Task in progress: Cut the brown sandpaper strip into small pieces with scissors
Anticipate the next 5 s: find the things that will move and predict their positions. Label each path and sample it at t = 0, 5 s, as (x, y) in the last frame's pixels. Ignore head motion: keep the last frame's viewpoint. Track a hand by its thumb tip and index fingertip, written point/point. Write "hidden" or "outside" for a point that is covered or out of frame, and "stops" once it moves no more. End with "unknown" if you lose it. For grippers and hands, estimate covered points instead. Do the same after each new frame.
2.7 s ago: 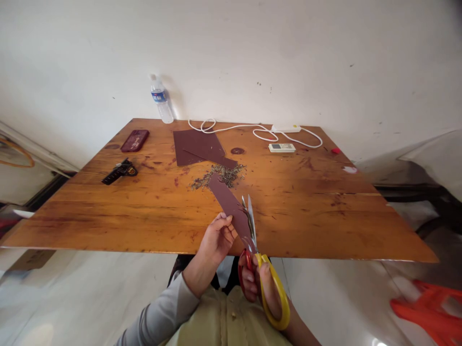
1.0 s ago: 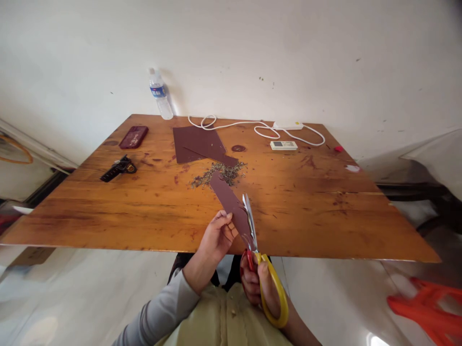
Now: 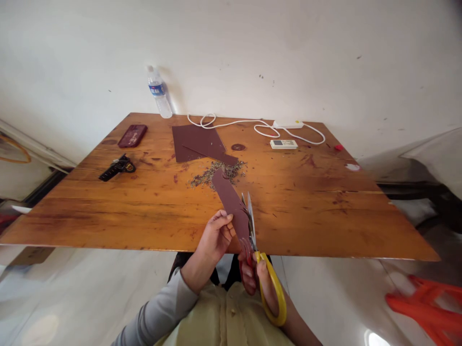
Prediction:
brown sandpaper strip: (232, 202) (231, 216)
scissors with red and yellow handles: (256, 252) (246, 257)
left hand: (235, 217)/(224, 220) (234, 229)/(229, 226)
right hand: (258, 255)/(239, 262) (252, 266)/(233, 264)

